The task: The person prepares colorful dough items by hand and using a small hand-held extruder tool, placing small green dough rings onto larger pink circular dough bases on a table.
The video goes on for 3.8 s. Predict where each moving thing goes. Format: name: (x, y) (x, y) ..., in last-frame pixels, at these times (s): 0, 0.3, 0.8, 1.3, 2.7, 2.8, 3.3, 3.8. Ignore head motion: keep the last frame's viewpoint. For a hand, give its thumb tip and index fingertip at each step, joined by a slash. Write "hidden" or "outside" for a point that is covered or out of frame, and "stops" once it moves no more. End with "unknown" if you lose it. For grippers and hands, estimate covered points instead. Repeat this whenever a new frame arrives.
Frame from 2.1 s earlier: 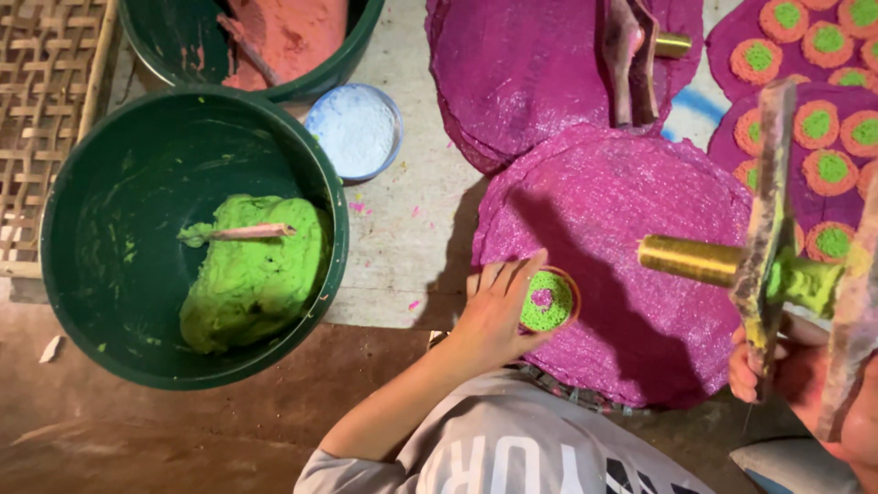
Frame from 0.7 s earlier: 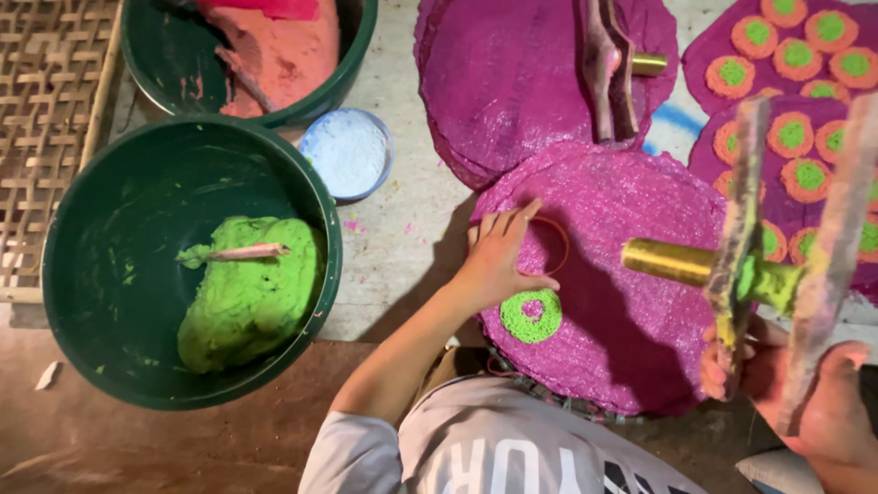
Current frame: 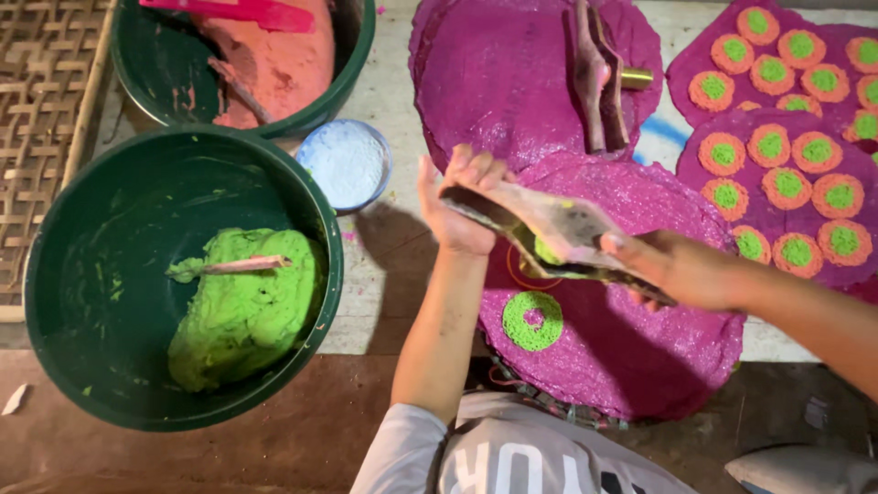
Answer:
hand-held dough extruder with brass nozzle: (560, 240) (562, 245) (541, 245) (720, 241) (452, 457) (424, 479) (71, 372) (46, 384)
thin orange ring mold: (535, 263) (535, 263) (535, 263) (535, 267) (566, 218) stops
wooden-handled dough spatula: (236, 266) (236, 266) (236, 266) (236, 266) (236, 266) (236, 266) (284, 254) (300, 208)
left hand: (421, 159)/(458, 172) (443, 178)/(466, 187) (428, 171)/(449, 184) (557, 298)/(526, 224) (431, 435)/(449, 363) (359, 476)/(391, 404) (136, 406)/(144, 384) (85, 376)/(32, 374)
right hand: (604, 242)/(626, 293) (604, 245)/(637, 293) (588, 254)/(600, 291) (813, 290)/(735, 314) outside/(687, 464) (666, 474)/(680, 449) (209, 324)/(179, 294) (257, 248)/(254, 237)

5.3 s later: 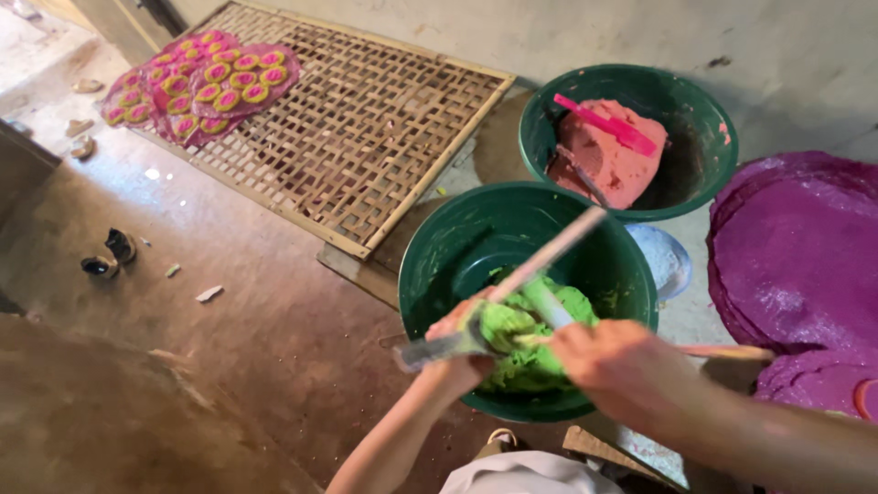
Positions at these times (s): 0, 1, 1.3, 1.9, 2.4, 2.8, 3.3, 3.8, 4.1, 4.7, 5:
hand-held dough extruder with brass nozzle: (487, 318) (496, 328) (455, 276) (467, 255) (646, 319) outside outside outside outside outside outside
thin orange ring mold: (870, 399) (870, 399) (870, 399) (870, 399) (870, 399) (870, 399) (870, 399) (870, 399) (870, 399) (804, 482) (791, 469)
wooden-handled dough spatula: (658, 349) (627, 341) (533, 283) (534, 321) stops
round pink-lined tray with wire handle: (823, 387) (823, 387) (823, 387) (823, 387) (823, 387) (823, 387) (823, 387) outside outside outside outside
left hand: (500, 341)/(491, 288) (515, 334)/(509, 285) (475, 276)/(460, 247) (458, 249)/(440, 230) (601, 381)/(630, 353) outside/(764, 482) outside (771, 371)/(768, 364) (732, 455)/(716, 421) outside/(847, 487) (863, 367)/outside
right hand: (590, 360)/(579, 347) (554, 357)/(551, 344) (587, 324)/(559, 281) (554, 348)/(538, 308) (760, 299)/(680, 228) outside outside outside outside outside outside

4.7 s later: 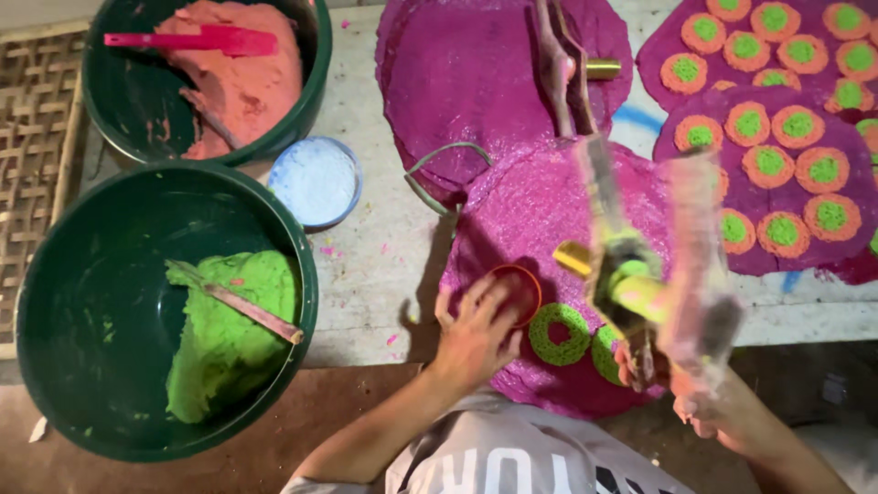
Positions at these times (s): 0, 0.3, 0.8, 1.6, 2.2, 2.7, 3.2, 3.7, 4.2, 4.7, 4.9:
hand-held dough extruder with brass nozzle: (645, 291) (559, 319) (551, 268) (527, 249) (604, 278) (719, 265) (570, 249) (519, 200) (521, 182) (652, 178) (703, 186)
thin orange ring mold: (512, 295) (506, 286) (506, 286) (506, 286) (506, 286) (508, 282) (505, 222) (505, 222) (505, 222) (510, 218) (519, 229)
left hand: (517, 328)/(516, 297) (419, 228)/(487, 184) (420, 218)/(438, 190) (405, 183)/(430, 183) (473, 240)/(486, 200) (514, 287)/(497, 213) (438, 164)/(507, 139) (402, 142)/(424, 144) (418, 118)/(433, 123) (527, 209)/(511, 167) (541, 254)/(514, 186)
right hand: (690, 350)/(621, 340) (652, 350)/(594, 385) (635, 270)/(612, 314) (593, 272)/(613, 303) (661, 306)/(640, 342) (741, 293)/(696, 323) (647, 264)/(628, 311) (561, 206)/(597, 259) (563, 193)/(579, 231) (712, 208)/(690, 250) (779, 228)/(714, 252)

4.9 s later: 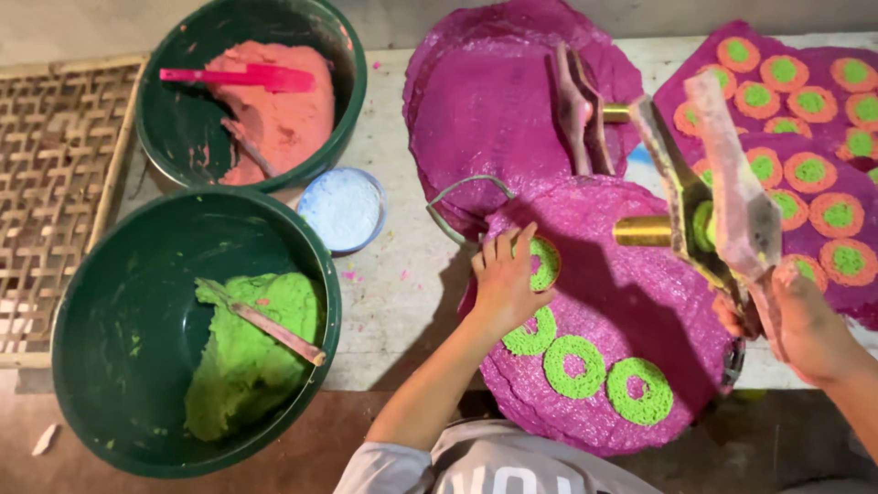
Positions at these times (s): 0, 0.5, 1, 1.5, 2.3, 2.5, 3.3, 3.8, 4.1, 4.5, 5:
hand-held dough extruder with brass nozzle: (713, 226) (790, 299) (650, 300) (621, 285) (705, 279) (793, 290) outside outside outside (733, 450) outside
thin orange ring mold: (534, 263) (605, 298) (600, 304) (600, 304) (600, 304) (603, 305) (625, 322) (642, 317) (672, 326) (648, 325) (648, 325)
left hand: (555, 288)/(529, 221) (601, 337)/(587, 304) (520, 201)/(569, 214) (512, 215)/(531, 231) (600, 258)/(597, 232) (610, 336)/(592, 249) (652, 373)/(651, 310) (653, 367)/(647, 355) (671, 367)/(663, 360) (683, 489)/(711, 417) outside
right hand: (790, 269)/(727, 291) outside/(777, 363) (704, 304)/(689, 346) (671, 294)/(689, 329) (766, 312)/(779, 350) outside/(814, 382) outside outside outside outside/(792, 493) outside

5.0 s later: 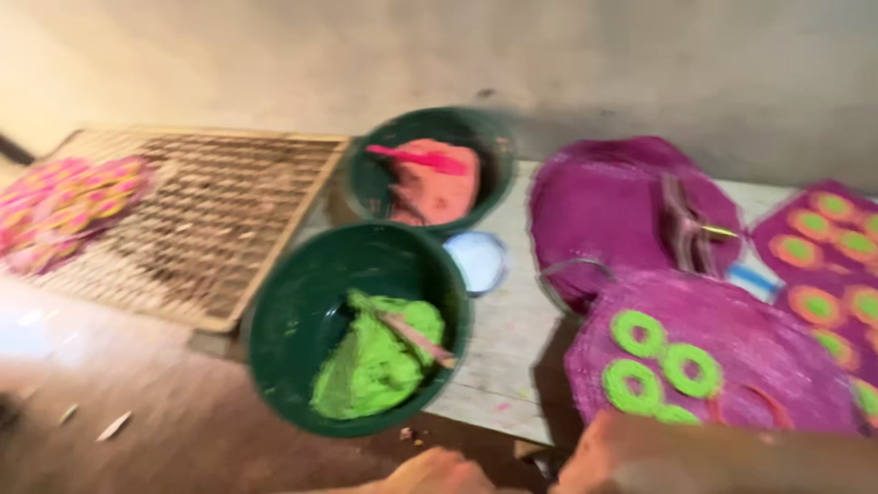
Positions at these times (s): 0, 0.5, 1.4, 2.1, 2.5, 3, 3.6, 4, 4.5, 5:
hand-held dough extruder with brass nozzle: (560, 451) (304, 406) (275, 337) (277, 325) (298, 318) (323, 324) (286, 292) (294, 286) (321, 328) (323, 319)
wooden-handled dough spatula: (409, 335) (409, 335) (416, 286) (421, 378) (407, 301) (413, 302) (350, 339) (352, 329) (393, 310) (392, 307)
left hand: outside/(524, 470) (284, 441)/(317, 423) (296, 334)/(278, 324) (294, 326)/(274, 307) (313, 326)/(291, 286) (338, 342)/(338, 304) (305, 304)/(268, 279) (309, 303)/(277, 275) (336, 344)/(325, 303) (341, 337)/(333, 297)
right hand: outside/(604, 489) (474, 367)/(459, 338) (396, 313)/(400, 310) (415, 380)/(408, 384) (413, 305)/(403, 298) (360, 338)/(353, 328) (365, 350)/(347, 326) (358, 338)/(347, 313) (345, 339)/(341, 328) (341, 339)/(339, 331)

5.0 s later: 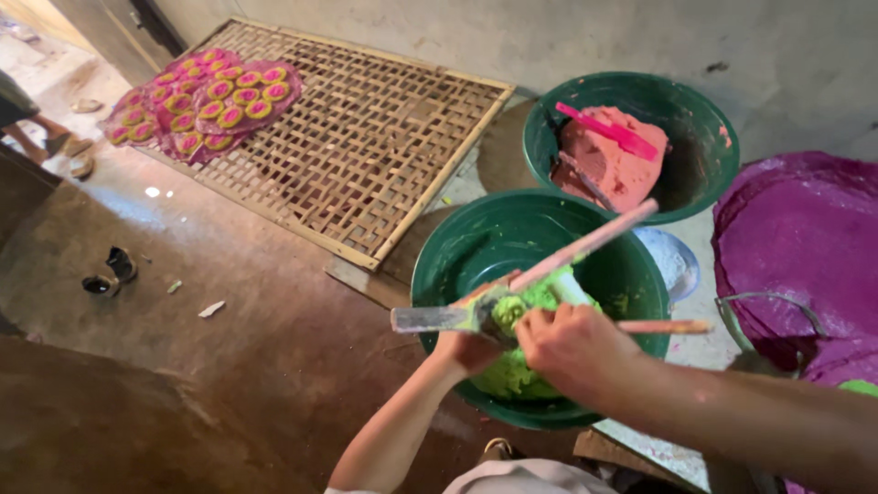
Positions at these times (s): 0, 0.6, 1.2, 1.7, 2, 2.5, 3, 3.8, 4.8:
hand-held dough extruder with brass nozzle: (505, 305) (500, 309) (464, 245) (427, 209) (690, 326) outside outside outside outside
wooden-handled dough spatula: (631, 327) (631, 327) (555, 327) (553, 339) (539, 337) (517, 334) stops
round pink-lined tray with wire handle: (844, 391) (844, 391) (844, 391) (844, 391) (844, 391) (844, 391) (844, 391) outside outside
left hand: (523, 332)/(520, 283) (512, 317)/(506, 272) (480, 266)/(464, 240) (458, 247)/(446, 238) (623, 393)/(652, 360) outside outside (831, 337)/(825, 311) (829, 334)/(846, 344)
right hand: (551, 343)/(549, 332) (554, 340)/(552, 331) (562, 336)/(553, 315) (571, 359)/(554, 318) (844, 314)/(734, 236) outside outside outside outside

